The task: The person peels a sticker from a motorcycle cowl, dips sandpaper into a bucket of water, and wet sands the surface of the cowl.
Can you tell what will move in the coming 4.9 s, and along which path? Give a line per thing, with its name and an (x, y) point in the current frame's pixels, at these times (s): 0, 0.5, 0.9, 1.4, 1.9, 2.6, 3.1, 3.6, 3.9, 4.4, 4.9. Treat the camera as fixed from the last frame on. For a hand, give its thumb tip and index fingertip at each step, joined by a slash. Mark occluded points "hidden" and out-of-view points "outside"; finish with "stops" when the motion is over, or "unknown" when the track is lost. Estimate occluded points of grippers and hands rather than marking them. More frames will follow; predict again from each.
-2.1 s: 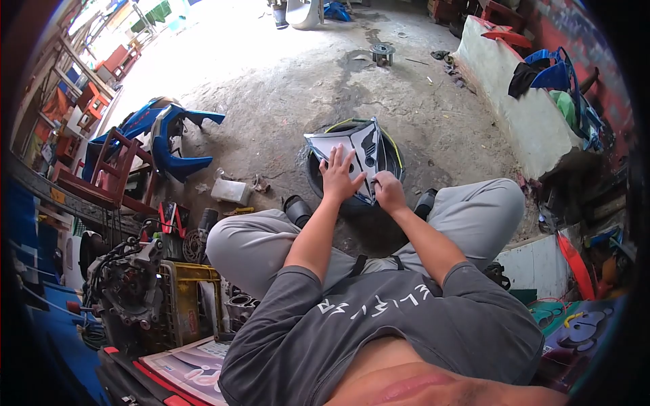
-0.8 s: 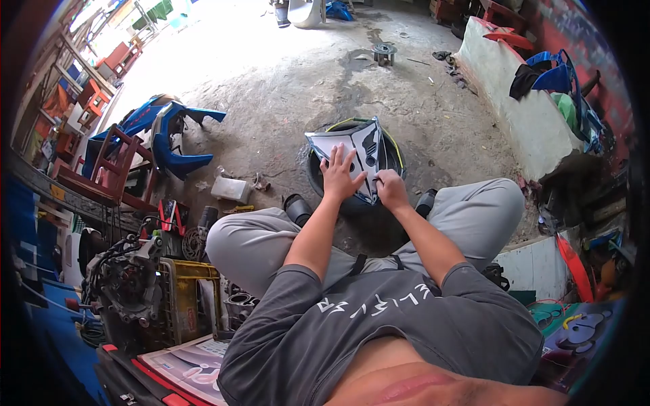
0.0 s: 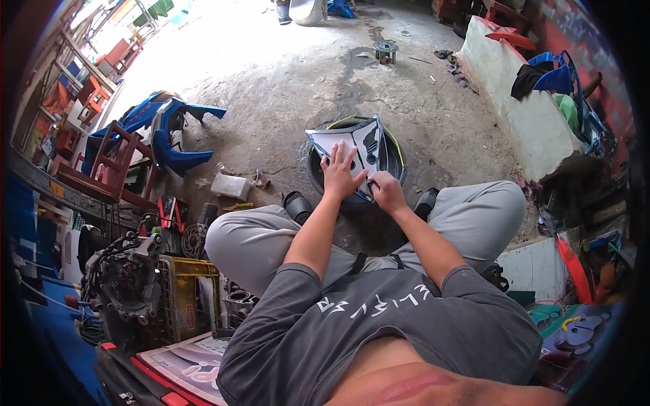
small dark piece of sandpaper: (371, 183) (378, 181) (374, 183) (371, 184) (378, 179) (376, 184) (380, 179) (375, 182) (375, 185) (380, 181) (386, 176)
right hand: (374, 182)/(373, 177) (377, 182)/(375, 177) (375, 185)/(373, 181) (375, 184)/(374, 180) (378, 181)/(377, 177) (378, 185)/(377, 180) (379, 183)/(378, 178) (379, 182)/(377, 179) (380, 184)/(378, 181) (382, 182)/(381, 179) (387, 178)/(385, 175)

